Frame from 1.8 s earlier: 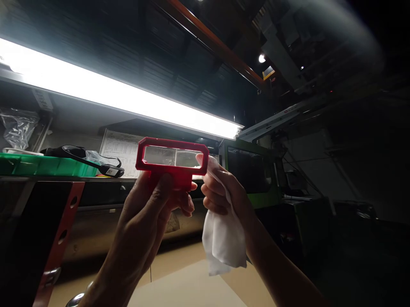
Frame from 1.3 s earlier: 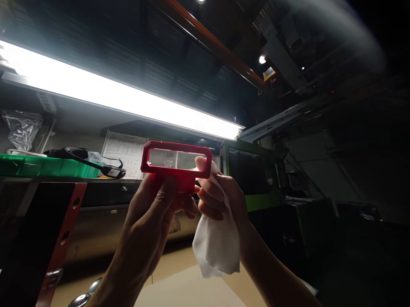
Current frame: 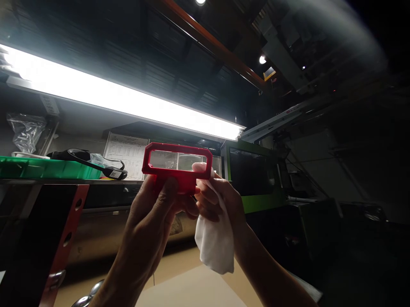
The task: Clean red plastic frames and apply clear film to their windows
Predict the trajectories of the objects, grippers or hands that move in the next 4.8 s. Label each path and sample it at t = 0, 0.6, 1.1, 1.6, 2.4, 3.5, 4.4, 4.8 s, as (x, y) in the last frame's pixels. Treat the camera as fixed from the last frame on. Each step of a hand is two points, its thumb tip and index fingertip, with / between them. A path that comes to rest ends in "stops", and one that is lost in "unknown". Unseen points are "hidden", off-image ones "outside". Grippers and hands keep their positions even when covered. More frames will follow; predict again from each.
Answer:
white wiping cloth: (215, 235) (202, 178) (208, 186) (197, 186) (209, 193) outside outside outside
left hand: (178, 178)/(183, 176) (182, 179)/(184, 178) (178, 180)/(182, 179) (179, 183)/(183, 186) (174, 182)/(179, 182) unknown
right hand: (205, 178)/(198, 176) (208, 191)/(191, 172) (216, 191)/(197, 189) (205, 187)/(189, 185) (217, 193)/(201, 195) outside outside outside

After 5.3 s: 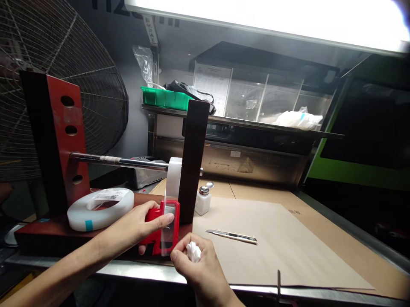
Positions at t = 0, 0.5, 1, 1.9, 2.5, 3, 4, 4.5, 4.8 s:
red plastic window frame: (163, 227) (162, 227) (163, 226) (161, 227) (161, 228) (160, 228) (153, 239) (178, 243) (182, 248)
white wiping cloth: (193, 252) (194, 252) (194, 252) (221, 231) (255, 245) (231, 202) (247, 250) (232, 239) (237, 262)
slim metal utility knife: (233, 235) (233, 235) (233, 235) (233, 235) (228, 212) (191, 198) (216, 224) (226, 232) (235, 238)
left hand: (176, 218)/(167, 219) (174, 222)/(167, 219) (173, 223)/(165, 219) (174, 221)/(165, 222) (175, 208)/(161, 221) (170, 201)/(159, 220) (167, 210)/(151, 230) (172, 220)/(169, 242) (168, 236)/(169, 250)

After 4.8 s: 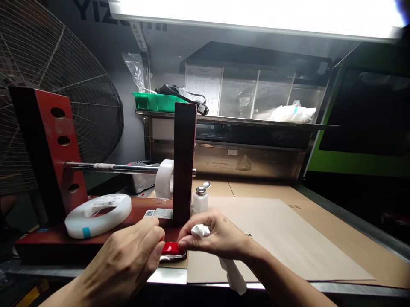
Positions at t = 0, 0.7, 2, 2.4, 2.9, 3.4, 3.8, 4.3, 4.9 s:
red plastic window frame: (171, 250) (136, 234) (137, 224) (151, 225) (154, 225) (153, 226) stops
white wiping cloth: (224, 260) (171, 244) (184, 249) (183, 250) (184, 252) (189, 249) (174, 255) (225, 242) (219, 241)
left hand: (158, 239)/(160, 252) (131, 218)/(133, 213) (126, 211)/(132, 207) (149, 207)/(147, 211) (160, 215)/(147, 210) (159, 214)/(146, 209) (156, 213)/(146, 210) (148, 208)/(145, 211) (142, 208)/(141, 210)
right hand: (176, 251)/(178, 249) (151, 242)/(153, 248) (160, 207)/(165, 213) (157, 253)/(162, 258) (161, 256)/(166, 264) (171, 246)/(170, 239) (165, 263)/(149, 257) (174, 243)/(160, 206) (171, 250)/(160, 205)

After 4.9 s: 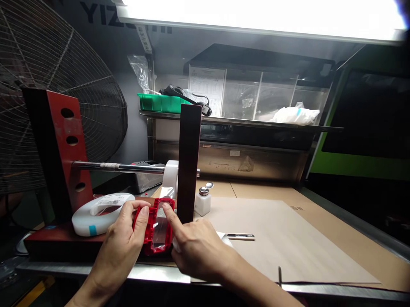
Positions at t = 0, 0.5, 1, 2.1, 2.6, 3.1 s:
red plastic window frame: (157, 225) (156, 226) (155, 227) (151, 236) (156, 285) outside
white wiping cloth: (224, 240) (260, 255) (205, 207) (235, 214) (234, 244) outside
slim metal utility knife: (236, 236) (226, 237) (205, 200) (196, 208) (224, 238) (238, 254)
left hand: (150, 207)/(148, 209) (161, 208)/(152, 214) (165, 204)/(147, 218) (162, 211)/(143, 226) (159, 238)/(167, 259) outside
right hand: (177, 249)/(166, 204) (235, 237)/(233, 239) (211, 201)/(204, 200) (209, 211)/(200, 213) (220, 245)/(215, 244) outside

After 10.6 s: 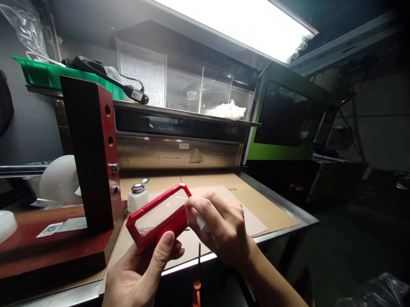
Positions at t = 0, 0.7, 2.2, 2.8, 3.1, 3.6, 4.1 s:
red plastic window frame: (160, 217) (156, 214) (182, 203) (201, 102) (211, 59) outside hidden
white wiping cloth: (202, 223) (188, 250) (218, 243) (212, 182) (218, 159) (223, 131) hidden
left hand: (172, 231)/(169, 225) (165, 226)/(166, 214) (188, 207)/(191, 205) (208, 110)/(213, 116) (216, 51)/(225, 67) unknown
right hand: (195, 205)/(186, 207) (174, 232)/(171, 237) (191, 185)/(194, 197) (200, 91)/(199, 133) (213, 36)/(205, 98) (233, 23)/(207, 43) unknown

